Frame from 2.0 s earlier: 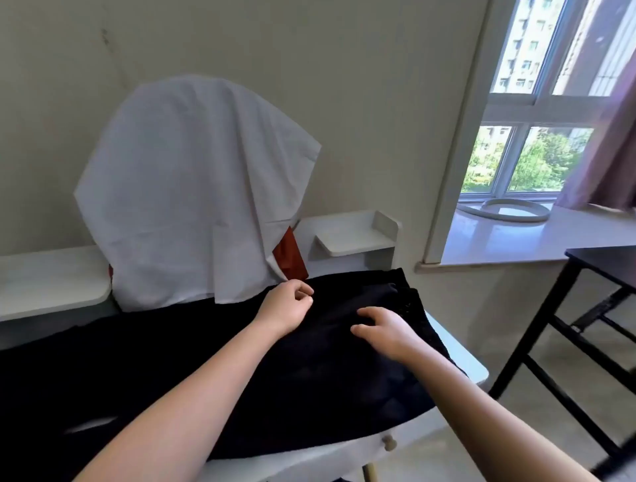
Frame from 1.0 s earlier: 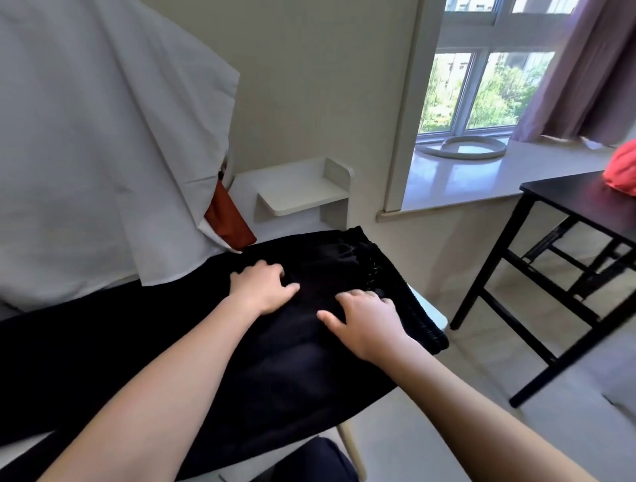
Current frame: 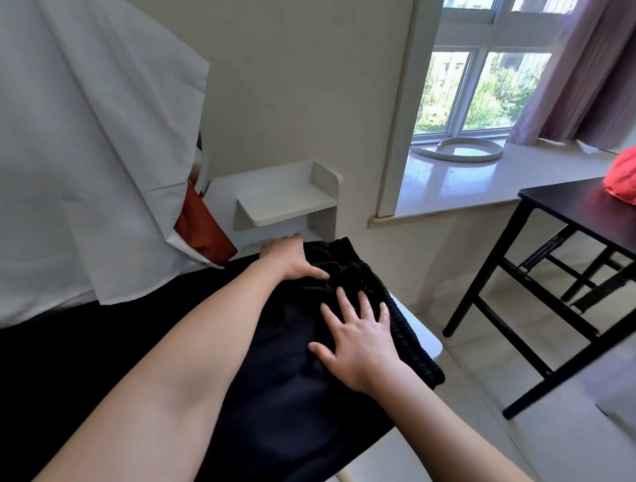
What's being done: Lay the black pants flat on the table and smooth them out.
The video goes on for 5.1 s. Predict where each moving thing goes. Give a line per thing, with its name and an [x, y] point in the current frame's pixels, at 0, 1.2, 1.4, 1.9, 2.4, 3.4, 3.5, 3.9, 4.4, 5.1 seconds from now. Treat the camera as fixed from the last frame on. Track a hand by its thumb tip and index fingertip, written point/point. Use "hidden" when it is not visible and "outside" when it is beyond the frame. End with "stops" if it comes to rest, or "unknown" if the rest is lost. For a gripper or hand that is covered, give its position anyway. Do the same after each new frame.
black pants: [253, 383] [224, 389] [222, 395] [153, 372] [150, 387] [102, 422] [96, 421] [77, 425] [94, 404] [112, 376]
left hand: [332, 275]/[302, 252] [317, 237]/[311, 222] [321, 250]/[320, 237] [337, 315]/[334, 294] [331, 359]/[337, 333] [335, 385]/[330, 364] [316, 374]/[319, 343] [231, 363]/[221, 361] [211, 385]/[194, 344] [244, 362]/[225, 318]
right hand: [312, 340]/[323, 298] [317, 303]/[342, 277] [320, 309]/[347, 259] [346, 308]/[348, 298] [390, 315]/[369, 290] [364, 297]/[380, 258] [366, 297]/[357, 256] [236, 319]/[246, 299] [210, 332]/[195, 318] [253, 314]/[229, 310]

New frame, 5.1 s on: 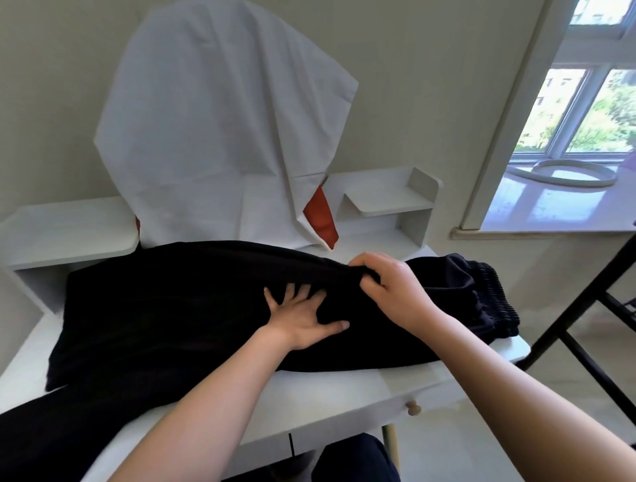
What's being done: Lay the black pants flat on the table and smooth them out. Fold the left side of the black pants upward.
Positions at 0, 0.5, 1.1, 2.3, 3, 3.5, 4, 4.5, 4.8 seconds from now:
black pants: [253, 308] [242, 306] [277, 309] [247, 317] [252, 329] [232, 331] [240, 334] [268, 334] [257, 348]
left hand: [346, 321]/[328, 287] [304, 325]/[293, 317] [175, 330]/[170, 333] outside outside outside outside [114, 411]/[99, 370] [100, 366]/[94, 356]
right hand: [366, 279]/[349, 272] [348, 310]/[334, 312] [206, 359]/[204, 319] [135, 359]/[143, 337] [107, 366]/[118, 356] [44, 330]/[60, 320] [60, 396]/[76, 362] [138, 408]/[145, 353] [160, 290]/[166, 259]

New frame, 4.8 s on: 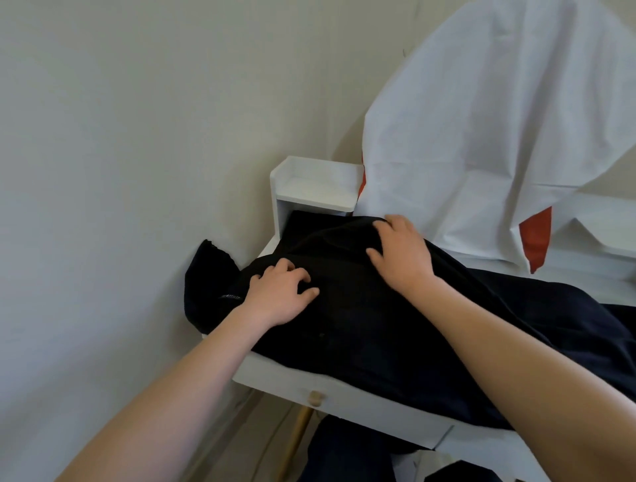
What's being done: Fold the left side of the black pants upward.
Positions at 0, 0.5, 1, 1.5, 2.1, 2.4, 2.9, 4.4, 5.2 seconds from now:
black pants: [437, 333] [420, 330] [424, 329] [432, 340] [432, 340] [426, 339] [426, 338] [427, 320] [446, 321]
left hand: [319, 287]/[310, 278] [323, 289]/[314, 278] [328, 292]/[318, 278] [298, 265]/[303, 268] [312, 248]/[312, 253] [293, 241]/[300, 221] [275, 229]/[277, 206] [179, 289]/[188, 281] [212, 274]/[201, 276]
right hand: [369, 248]/[378, 225] [372, 242]/[366, 249] [373, 233]/[374, 243] [368, 318]/[353, 312] [357, 305]/[349, 304] [350, 272]/[366, 229] [370, 242]/[372, 235] [290, 301]/[295, 310] [353, 278]/[356, 276]

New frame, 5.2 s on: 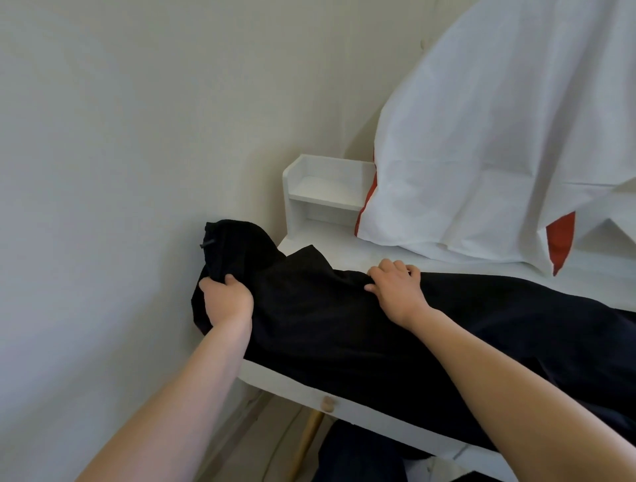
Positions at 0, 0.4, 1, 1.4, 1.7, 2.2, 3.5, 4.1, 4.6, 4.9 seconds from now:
black pants: [467, 328] [460, 344] [470, 335] [438, 331] [417, 327] [432, 300] [461, 325] [443, 332] [463, 338] [459, 338]
left hand: [224, 276]/[213, 278] [253, 278]/[241, 280] [297, 287]/[282, 287] [253, 277]/[253, 277] [249, 289]/[246, 284] [234, 282]/[234, 285] [257, 269]/[242, 281] [245, 288]/[241, 295] [227, 252]/[216, 257] [241, 236]/[232, 245]
right hand: [368, 281]/[370, 279] [412, 279]/[415, 279] [460, 275]/[451, 258] [351, 252]/[371, 252] [319, 250]/[344, 259] [310, 241]/[313, 233] [309, 269]/[326, 241] [275, 279]/[305, 255] [292, 287]/[326, 262] [287, 281]/[315, 259]

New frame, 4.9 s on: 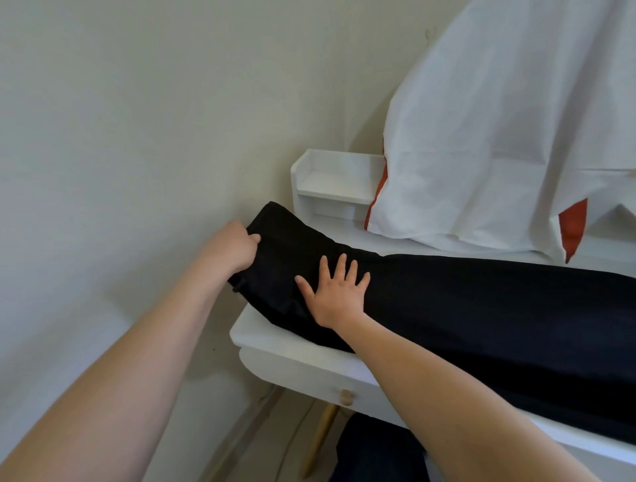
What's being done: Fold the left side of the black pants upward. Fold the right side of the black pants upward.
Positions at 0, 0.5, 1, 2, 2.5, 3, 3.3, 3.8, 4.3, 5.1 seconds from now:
black pants: [477, 328] [490, 329] [537, 338] [558, 342] [560, 346] [502, 332] [470, 324] [464, 319] [474, 321] [453, 304]
left hand: [254, 233]/[245, 242] [322, 230]/[318, 226] [400, 241]/[381, 215] [361, 274]/[344, 263] [364, 269]/[345, 276] [304, 256]/[289, 258] [266, 264]/[250, 257] [336, 274]/[332, 254] [350, 292]/[336, 265] [414, 257]/[394, 249]
right hand: [300, 277]/[327, 254] [331, 263]/[350, 249] [353, 270]/[337, 269] [435, 266]/[439, 273] [431, 287]/[460, 262] [364, 276]/[391, 251] [327, 273]/[349, 247] [345, 274]/[357, 259] [370, 310]/[364, 289] [424, 350]/[418, 339]

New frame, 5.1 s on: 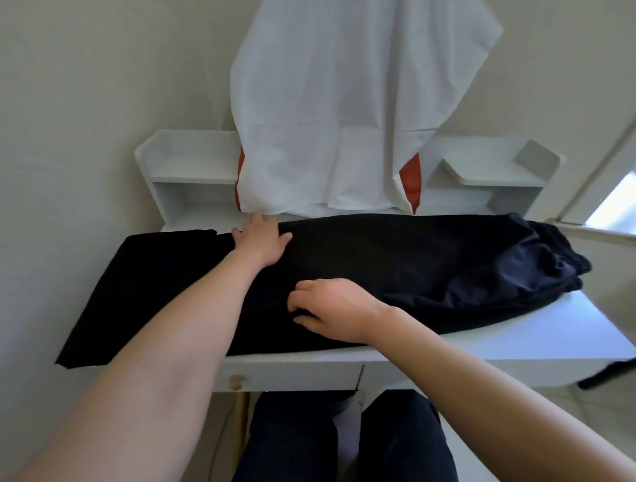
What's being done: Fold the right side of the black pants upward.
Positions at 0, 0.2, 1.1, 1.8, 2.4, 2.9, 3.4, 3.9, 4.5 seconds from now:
black pants: [323, 268] [325, 268] [316, 285] [337, 285] [351, 285] [357, 299] [336, 279] [337, 282] [329, 280]
left hand: [288, 231]/[271, 227] [295, 227]/[283, 229] [326, 225]/[309, 222] [353, 218]/[345, 215] [370, 220]/[372, 214] [380, 230]/[382, 217] [416, 246]/[386, 223] [448, 265]/[422, 237] [411, 249]/[408, 231]
right hand: [294, 318]/[289, 309] [289, 319]/[291, 311] [337, 323]/[328, 307] [406, 316]/[375, 302] [426, 327]/[376, 307] [425, 264]/[418, 256] [460, 264]/[488, 249] [529, 249]/[556, 233] [473, 242]/[497, 211]

